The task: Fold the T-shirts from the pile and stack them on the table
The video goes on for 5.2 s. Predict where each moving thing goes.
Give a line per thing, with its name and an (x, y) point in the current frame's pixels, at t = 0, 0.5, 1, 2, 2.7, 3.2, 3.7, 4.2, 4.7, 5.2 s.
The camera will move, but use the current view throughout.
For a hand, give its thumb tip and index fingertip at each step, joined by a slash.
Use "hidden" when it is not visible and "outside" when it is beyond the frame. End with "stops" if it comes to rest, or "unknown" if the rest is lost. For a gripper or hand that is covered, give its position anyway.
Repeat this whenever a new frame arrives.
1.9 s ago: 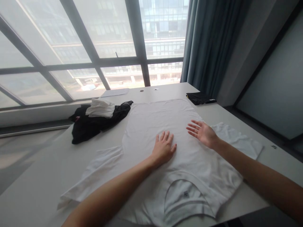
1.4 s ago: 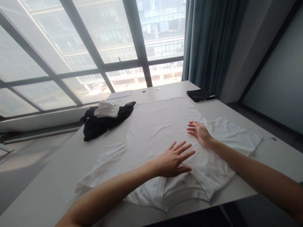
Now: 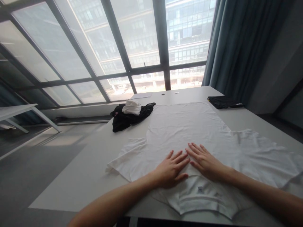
left hand: (189, 178)/(192, 160) (187, 173)/(191, 158) (177, 162)/(178, 149) (177, 160)/(177, 147) (132, 139)/(132, 133) (127, 154)/(121, 152) (126, 152)/(126, 143) (129, 142)/(135, 139) (156, 145)/(160, 140) (155, 142)/(158, 138)
right hand: (190, 160)/(184, 149) (191, 157)/(186, 145) (191, 156)/(186, 145) (189, 159)/(184, 148) (190, 159)/(185, 149) (191, 159)/(186, 149) (191, 159)/(186, 149) (191, 160)/(186, 149) (191, 160)/(186, 149) (157, 171)/(152, 161)

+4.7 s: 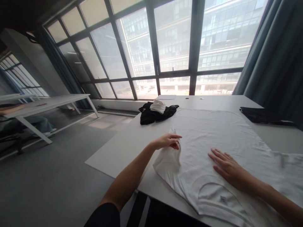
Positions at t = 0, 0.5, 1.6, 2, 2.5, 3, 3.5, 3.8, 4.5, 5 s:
left hand: (181, 141)/(183, 138) (179, 138)/(182, 136) (168, 132)/(172, 129) (170, 134)/(173, 131) (180, 140)/(184, 138) (183, 148)/(184, 139) (178, 169)/(181, 154) (178, 169)/(181, 154) (167, 133)/(170, 133) (172, 139)/(173, 131)
right hand: (214, 166)/(208, 155) (179, 163)/(175, 154) (191, 149)/(188, 150) (191, 148)/(188, 149) (195, 152)/(188, 148) (195, 153)/(190, 148) (184, 142)/(181, 138) (179, 135)/(180, 135) (172, 139)/(172, 141) (175, 141)/(172, 135)

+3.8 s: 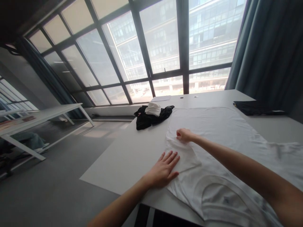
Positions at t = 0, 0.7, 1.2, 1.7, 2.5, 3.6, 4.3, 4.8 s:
left hand: (179, 174)/(180, 157) (164, 137)/(168, 136) (171, 142)/(170, 133) (167, 139)/(169, 136) (168, 140)/(168, 132) (175, 147)/(173, 138) (170, 139)/(169, 132) (161, 137)/(162, 129)
right hand: (177, 137)/(178, 136) (170, 142)/(170, 143) (173, 144)/(169, 138) (175, 143)/(172, 139) (175, 143)/(172, 139) (175, 142)/(174, 135) (175, 142)/(176, 135) (176, 142)/(177, 135)

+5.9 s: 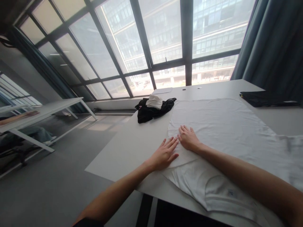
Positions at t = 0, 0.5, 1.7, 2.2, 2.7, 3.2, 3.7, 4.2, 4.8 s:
white T-shirt: (218, 136) (218, 136) (218, 136) (216, 134) (227, 132) (214, 133) (219, 132) (218, 131) (217, 134)
left hand: (179, 156)/(180, 142) (173, 145)/(174, 135) (205, 133)/(200, 124) (252, 156)/(252, 140) (297, 143)/(291, 141) (263, 142)/(260, 129) (264, 142)/(254, 129) (255, 143)/(251, 130) (249, 150)/(253, 136)

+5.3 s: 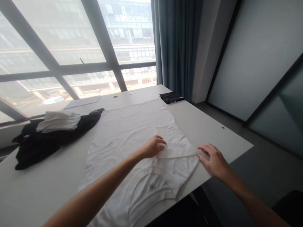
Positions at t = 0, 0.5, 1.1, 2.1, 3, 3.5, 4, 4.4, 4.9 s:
left hand: (163, 146)/(167, 145) (176, 138)/(177, 133) (172, 124)/(173, 123) (183, 135)/(181, 127) (179, 135)/(177, 126) (192, 152)/(187, 136) (208, 180)/(203, 152) (208, 192)/(210, 162) (197, 157)/(191, 140)
right hand: (201, 154)/(198, 149) (177, 122)/(171, 122) (178, 121)/(173, 121) (178, 118)/(174, 117) (179, 116)/(176, 112) (173, 122)/(170, 119) (173, 122)/(171, 118) unknown

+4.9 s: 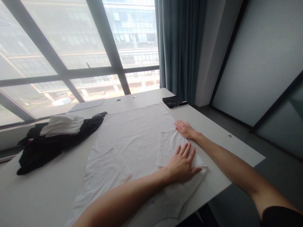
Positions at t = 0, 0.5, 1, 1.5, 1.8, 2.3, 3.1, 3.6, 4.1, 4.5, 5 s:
left hand: (202, 169)/(196, 149) (207, 179)/(204, 157) (207, 179)/(205, 158) (206, 179)/(205, 158) (207, 182)/(206, 159) (207, 188)/(210, 166) (107, 155)/(111, 143) (97, 169)/(100, 155) (112, 177)/(114, 159) (119, 165)/(122, 152) (126, 165)/(127, 152)
right hand: (175, 127)/(174, 123) (182, 117)/(172, 122) (183, 115)/(175, 117) (187, 115)/(177, 118) (179, 124)/(175, 123) (174, 135)/(171, 131) (174, 134)/(172, 129) (174, 134)/(171, 130) (170, 135)/(168, 127) (164, 144)/(160, 135) (164, 144)/(160, 136)

